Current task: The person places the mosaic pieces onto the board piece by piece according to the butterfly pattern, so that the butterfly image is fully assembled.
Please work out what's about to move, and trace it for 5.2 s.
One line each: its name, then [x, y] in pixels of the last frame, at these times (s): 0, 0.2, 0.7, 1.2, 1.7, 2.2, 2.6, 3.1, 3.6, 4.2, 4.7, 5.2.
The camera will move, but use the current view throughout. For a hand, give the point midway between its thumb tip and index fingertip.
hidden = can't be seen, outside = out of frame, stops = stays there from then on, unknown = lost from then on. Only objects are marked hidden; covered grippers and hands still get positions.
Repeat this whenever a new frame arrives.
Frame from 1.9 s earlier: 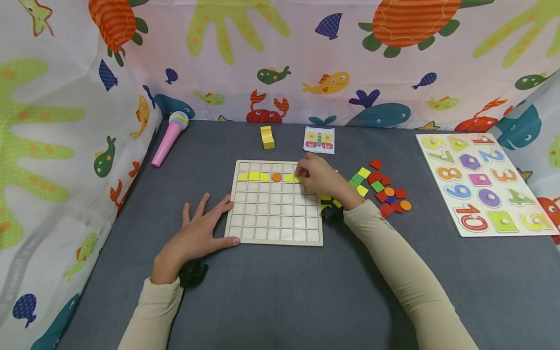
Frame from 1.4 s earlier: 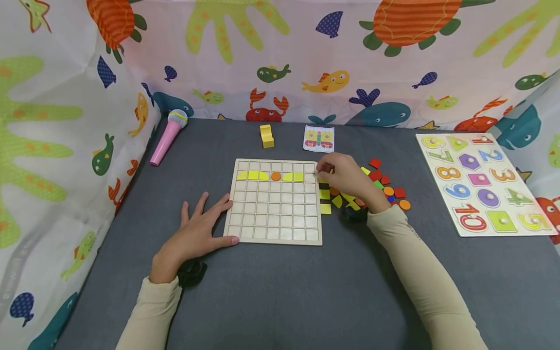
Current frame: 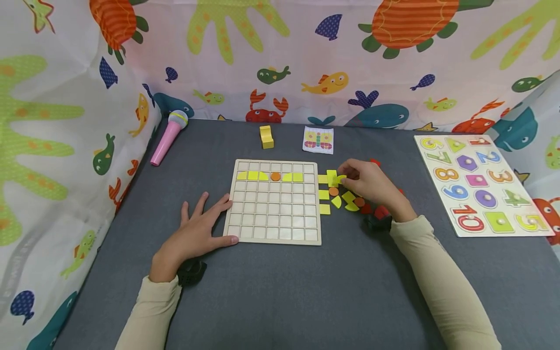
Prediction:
yellow quarter-circle tile: [339, 179] [331, 176] [310, 172] [308, 177] stops
yellow square tile: [323, 179] [323, 179] [323, 179] [323, 179] [323, 179] [323, 179] [322, 178] [322, 175] [303, 172] [264, 179] [241, 183] [239, 185]
right hand: [341, 179] [332, 176] [314, 171] [311, 175] [312, 176] [320, 175] [322, 180] [322, 174] [304, 171] [266, 176] [245, 180] [243, 182]

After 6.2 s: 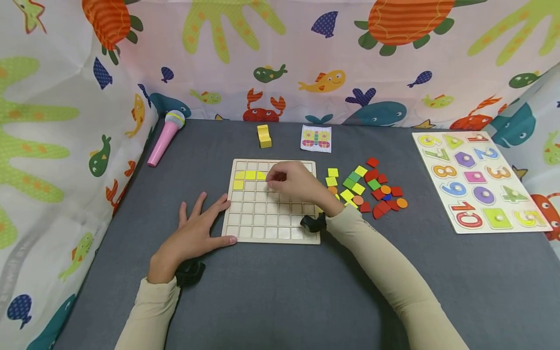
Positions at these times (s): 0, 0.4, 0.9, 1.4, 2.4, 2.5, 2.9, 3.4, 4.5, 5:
orange round tile: [332, 191] [332, 191] [332, 191] [332, 189] [280, 184] [272, 185] [253, 185] stops
right hand: [270, 184] [305, 184] [331, 188] [331, 190] [284, 183] [277, 183] [257, 183] [254, 183] [301, 167] [326, 167]

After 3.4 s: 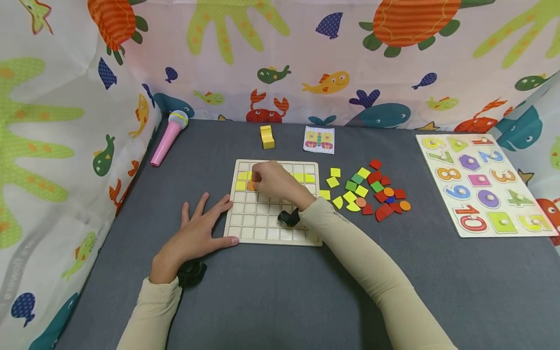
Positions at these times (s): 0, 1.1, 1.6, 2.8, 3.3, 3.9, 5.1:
yellow square tile: [335, 172] hidden hidden [315, 168] [286, 175] [264, 185] [264, 186]
right hand: [256, 184] [304, 168] [329, 168] [317, 166] [290, 172] [267, 181] [316, 172]

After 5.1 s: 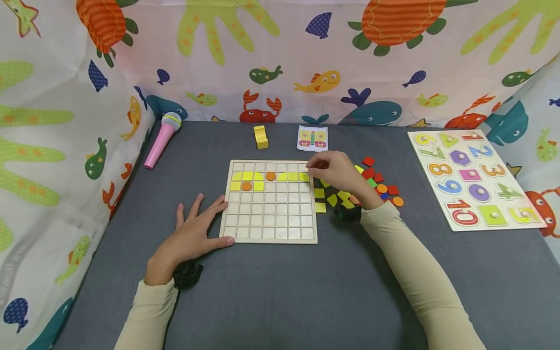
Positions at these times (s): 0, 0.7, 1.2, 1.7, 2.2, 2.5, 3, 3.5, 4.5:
green square tile: [345, 183] [345, 183] [343, 182] [323, 175] [285, 178] [272, 180] [269, 186] stops
right hand: [310, 170] [343, 183] [344, 179] [325, 171] [288, 173] [274, 177] [270, 184] [276, 186] [340, 169]

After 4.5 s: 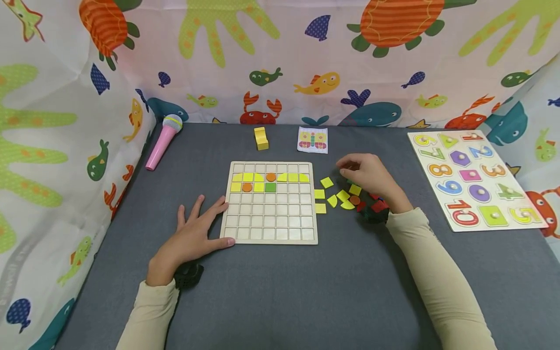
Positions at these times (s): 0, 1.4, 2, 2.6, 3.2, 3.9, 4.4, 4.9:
yellow square tile: [326, 182] [325, 183] [313, 175] [283, 185] stops
right hand: [340, 169] [326, 185] [314, 173] [286, 181] [284, 186] [314, 182] [346, 188] [352, 201]

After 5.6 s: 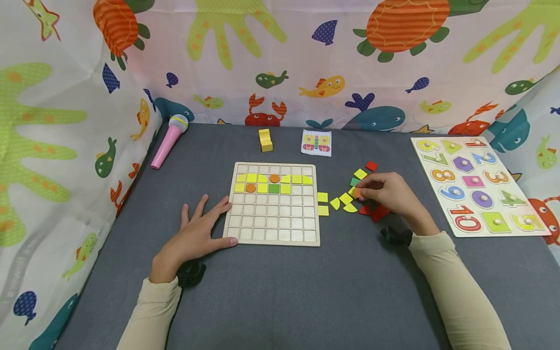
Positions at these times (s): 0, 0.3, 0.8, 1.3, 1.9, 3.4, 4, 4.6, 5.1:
orange round tile: [357, 193] [342, 186] [308, 185] [296, 189] stops
yellow square tile: [361, 174] [361, 174] [361, 174] [361, 174] [361, 174] [359, 174] [350, 172] [315, 184] [307, 189]
right hand: [358, 190] [345, 185] [311, 182] [298, 187] [311, 181] [358, 173] [351, 170] [318, 180] [312, 186]

